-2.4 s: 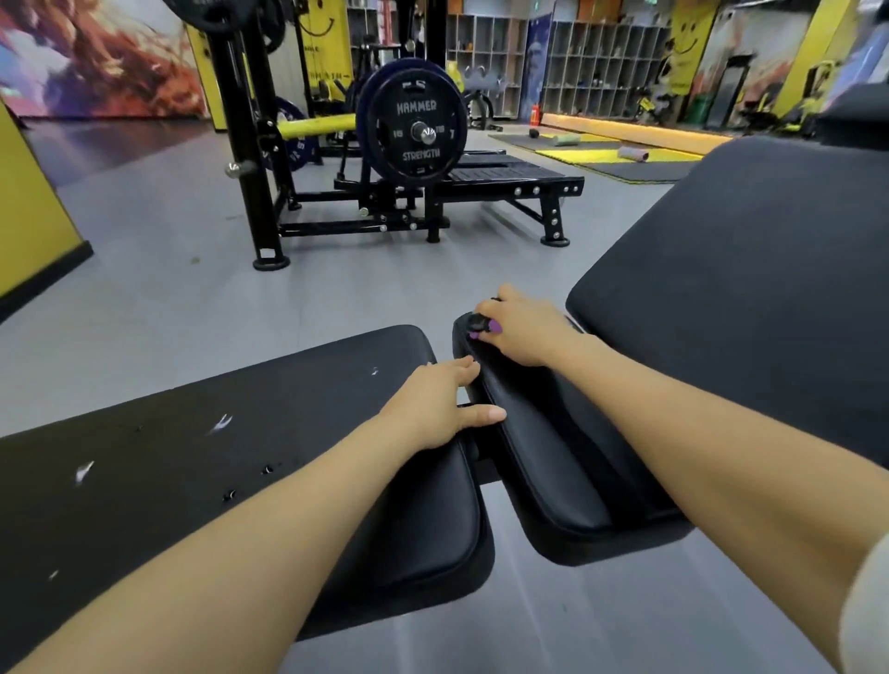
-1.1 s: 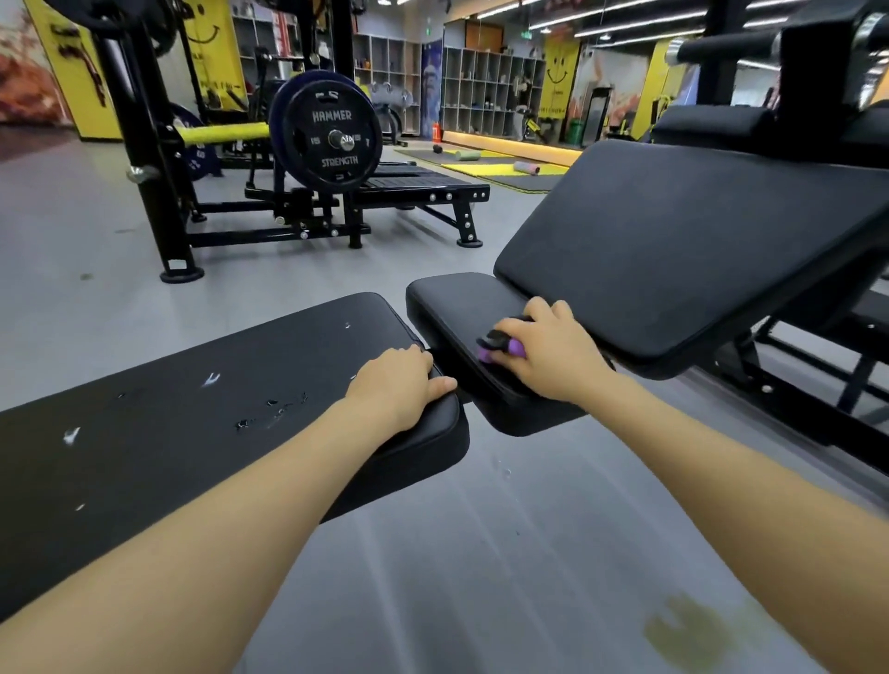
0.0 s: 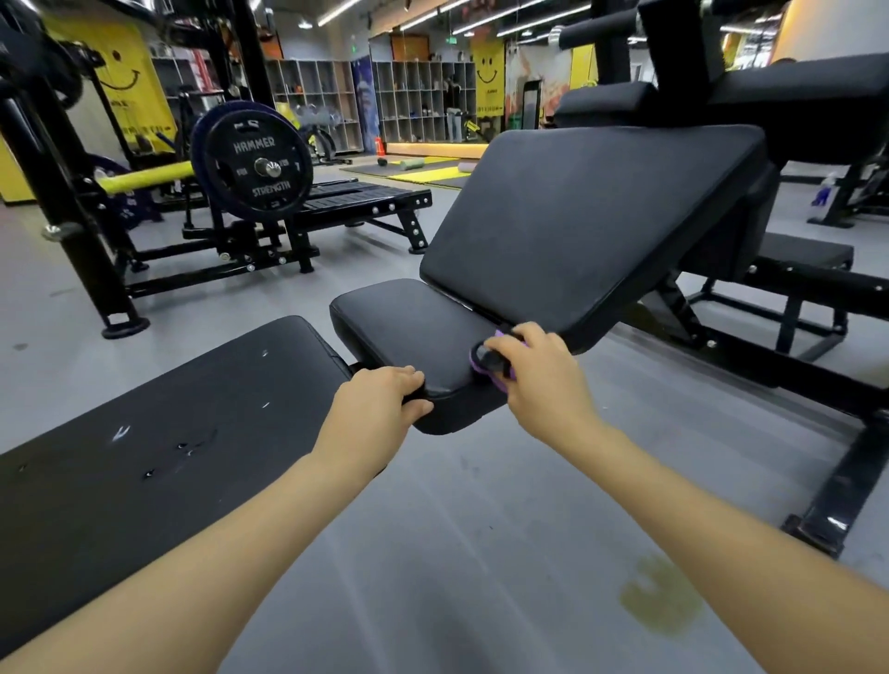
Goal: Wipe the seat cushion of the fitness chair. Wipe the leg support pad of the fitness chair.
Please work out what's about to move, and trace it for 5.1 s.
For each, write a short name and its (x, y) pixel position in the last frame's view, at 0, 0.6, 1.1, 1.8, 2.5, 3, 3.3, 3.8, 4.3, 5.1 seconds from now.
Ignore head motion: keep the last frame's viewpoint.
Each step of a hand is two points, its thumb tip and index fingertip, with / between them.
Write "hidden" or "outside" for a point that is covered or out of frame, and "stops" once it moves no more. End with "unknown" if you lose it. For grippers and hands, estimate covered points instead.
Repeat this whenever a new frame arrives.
purple and black cleaning cloth: (493, 359) (507, 345) (507, 355) (475, 400) (309, 364) (347, 397) (308, 350) (311, 350) (294, 334) (286, 328)
left hand: (427, 393)/(416, 382) (425, 392)/(412, 382) (426, 391)/(412, 381) (415, 394)/(406, 383) (250, 363)/(259, 347) (358, 390)/(339, 358) (315, 345)/(298, 332) (320, 349)/(309, 329) (302, 335)/(286, 327) (294, 326)/(283, 313)
right hand: (505, 360)/(490, 334) (516, 354)/(499, 325) (524, 367)/(504, 336) (473, 415)/(486, 389) (282, 372)/(315, 328) (381, 352)/(364, 342) (356, 339)/(352, 325) (342, 343)/(337, 330) (336, 337)/(326, 323) (339, 336)/(329, 324)

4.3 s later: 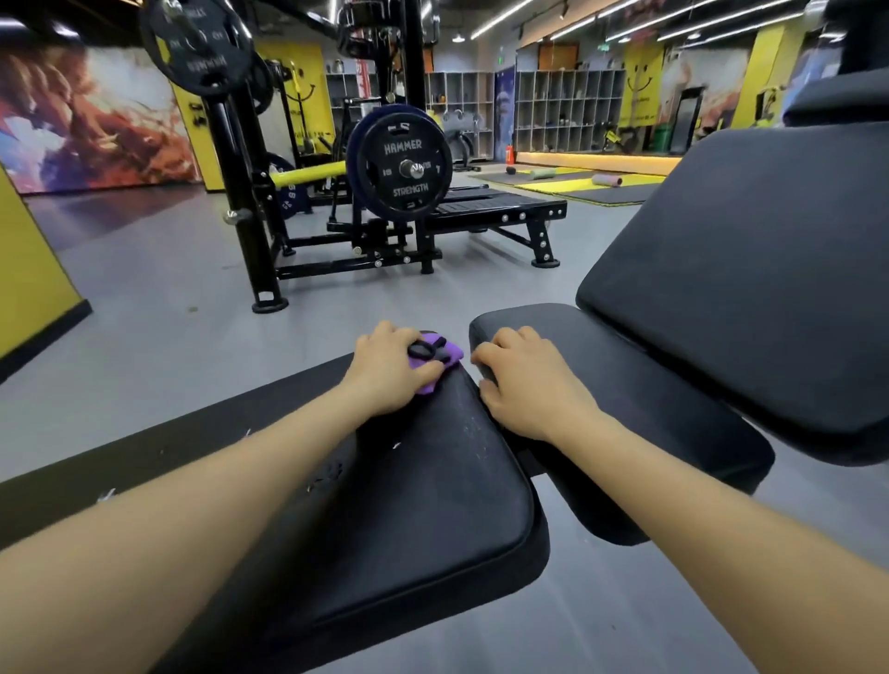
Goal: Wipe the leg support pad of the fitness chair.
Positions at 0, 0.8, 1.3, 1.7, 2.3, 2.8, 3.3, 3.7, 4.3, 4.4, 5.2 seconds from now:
purple and black cleaning cloth: (429, 354) (421, 345) (435, 383) (461, 431) (478, 444) (505, 476) (491, 505) (486, 437) (412, 429) (402, 454) (395, 369)
left hand: (439, 357)/(421, 344) (431, 346)/(420, 327) (446, 379)/(438, 361) (471, 427)/(457, 421) (497, 441)/(475, 430) (528, 472)/(505, 460) (512, 504)/(489, 483) (502, 435)/(484, 424) (425, 426)/(404, 416) (418, 450)/(398, 437) (405, 363)/(390, 360)
right hand: (482, 370)/(470, 350) (485, 370)/(474, 351) (488, 370)/(479, 349) (495, 371)/(485, 354) (549, 389)/(532, 365) (568, 390)/(552, 367) (566, 392)/(553, 369) (567, 393)/(554, 367) (471, 400)/(469, 383) (469, 390)/(464, 377) (457, 380)/(461, 372)

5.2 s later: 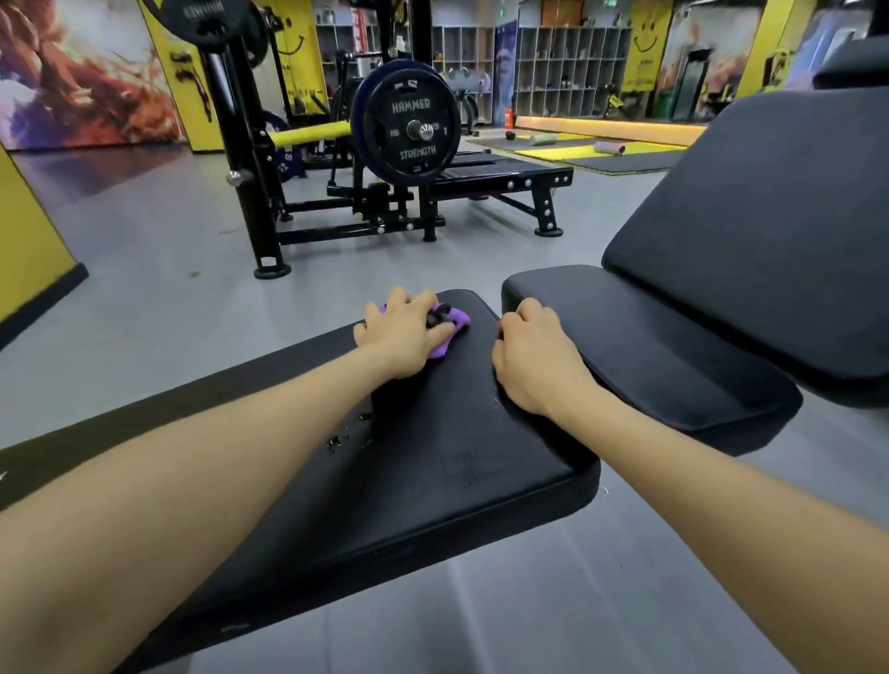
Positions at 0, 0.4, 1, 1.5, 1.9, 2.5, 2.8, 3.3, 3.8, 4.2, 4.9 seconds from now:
purple and black cleaning cloth: (439, 324) (427, 331) (413, 326) (412, 331) (438, 331) (503, 343) (520, 437) (543, 457) (508, 475) (467, 420) (359, 456)
left hand: (451, 318)/(432, 315) (432, 327)/(417, 320) (416, 325)/(405, 321) (420, 328)/(406, 322) (447, 330)/(435, 323) (514, 344)/(503, 339) (536, 440)/(520, 415) (561, 457)/(542, 431) (518, 476)/(508, 448) (483, 418)/(470, 401) (370, 448)/(360, 429)
right hand: (505, 332)/(505, 326) (505, 336)/(507, 328) (500, 334)/(505, 329) (533, 351)/(528, 352) (538, 356)/(532, 353) (570, 412)/(568, 390) (594, 447)/(590, 412) (594, 455)/(594, 428) (602, 454)/(599, 425) (565, 450)/(558, 426) (454, 431)/(443, 403)

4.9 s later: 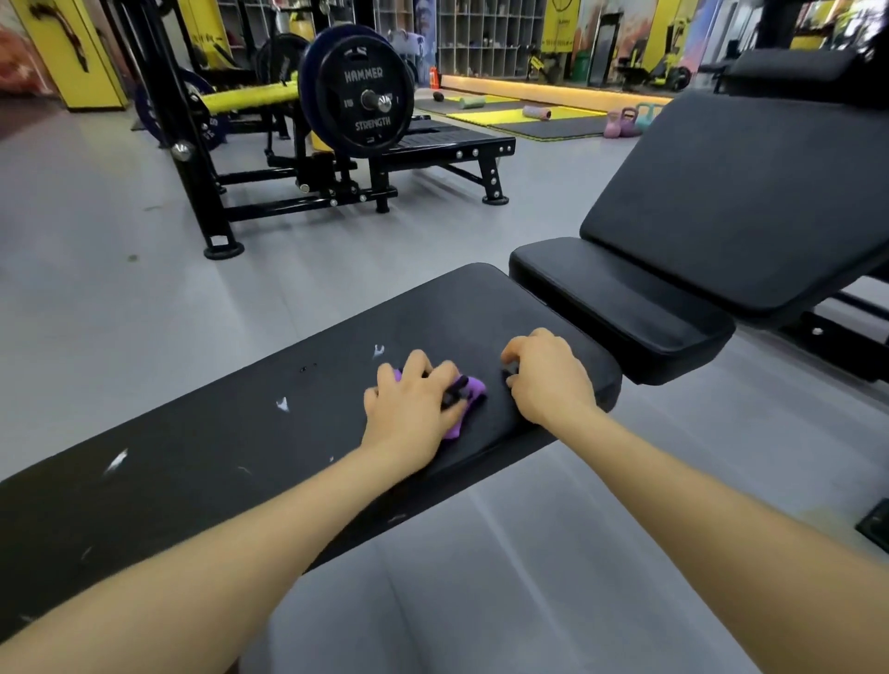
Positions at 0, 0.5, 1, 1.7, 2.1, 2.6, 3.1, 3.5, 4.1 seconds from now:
purple and black cleaning cloth: (456, 395) (424, 320) (407, 298) (403, 287) (377, 317) (363, 339) (381, 374) (381, 334) (428, 375)
left hand: (467, 387)/(450, 376) (432, 318)/(419, 311) (413, 296)/(402, 292) (406, 287)/(401, 281) (381, 313)/(372, 308) (367, 333)/(357, 329) (389, 368)/(375, 359) (384, 331)/(371, 324) (434, 372)/(418, 361)
right hand: (524, 369)/(508, 351) (461, 346)/(452, 332) (447, 335)/(441, 330) (448, 343)/(440, 333) (455, 343)/(443, 333) (454, 343)/(443, 333) (456, 350)/(442, 343) (475, 377)/(466, 362) (508, 409)/(506, 391)

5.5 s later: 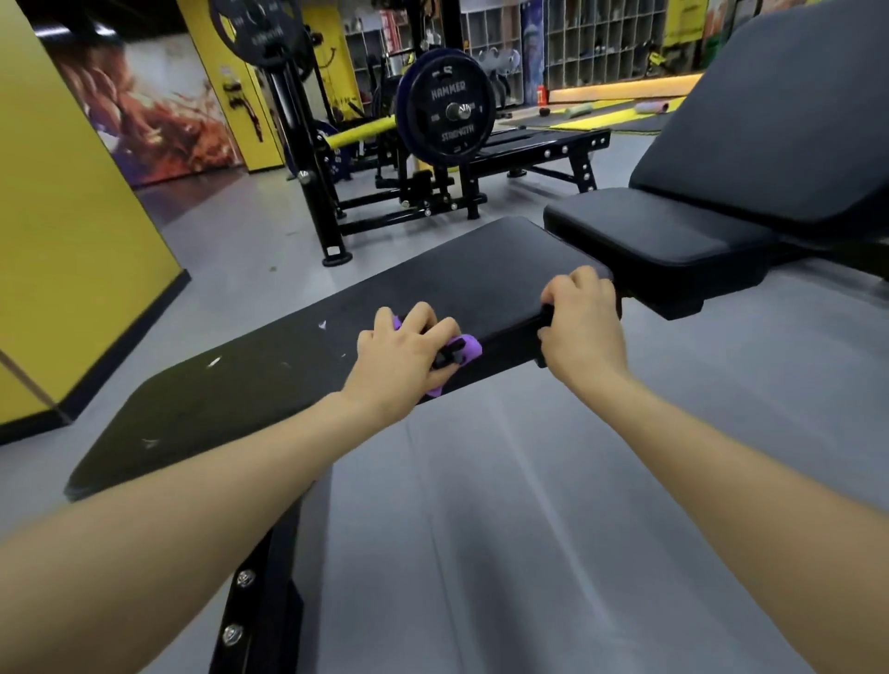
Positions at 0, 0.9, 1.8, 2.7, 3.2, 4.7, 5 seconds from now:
purple and black cleaning cloth: (449, 353) (440, 294) (397, 331) (397, 269) (381, 272) (349, 306) (352, 285)
left hand: (456, 356)/(444, 335) (450, 289)/(441, 279) (405, 326)/(401, 312) (399, 268)/(395, 263) (383, 270)/(379, 264) (350, 303)/(345, 305) (356, 282)/(347, 282)
right hand: (560, 325)/(550, 302) (506, 320)/(483, 310) (447, 305)/(440, 298) (419, 289)/(419, 284) (415, 289)/(419, 290) stops

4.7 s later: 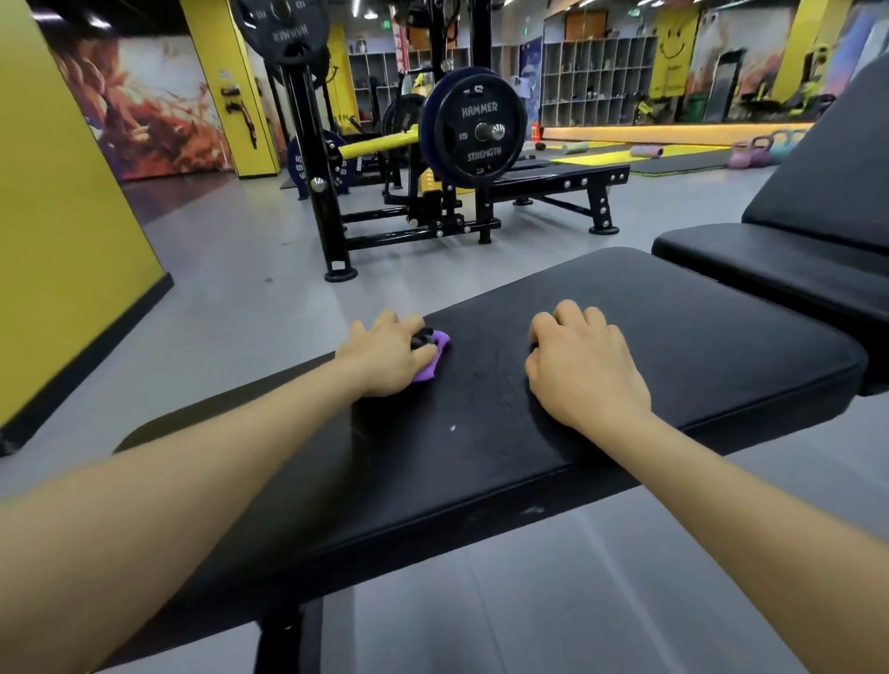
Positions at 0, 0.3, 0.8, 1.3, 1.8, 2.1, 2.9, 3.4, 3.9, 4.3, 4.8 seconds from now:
purple and black cleaning cloth: (424, 346) (422, 316) (433, 332) (420, 339) (451, 360) (461, 350) (534, 398) (581, 417) (599, 413) (351, 435) (406, 396)
left hand: (428, 342)/(416, 343) (431, 314)/(413, 312) (452, 324)/(422, 323) (443, 328)/(410, 326) (468, 349)/(438, 344) (479, 343)/(450, 345) (556, 384)/(518, 371) (614, 400)/(565, 384) (626, 402)/(590, 381) (372, 425)/(348, 409) (422, 384)/(400, 374)
right hand: (536, 337)/(538, 334) (536, 337)/(538, 334) (537, 336)/(536, 335) (538, 338)/(537, 336) (538, 337)/(538, 334) (536, 339)/(539, 332) (634, 371)/(635, 368) (706, 376)/(703, 365) (729, 388)/(702, 378) (524, 395)/(515, 367) (503, 380)/(500, 359)

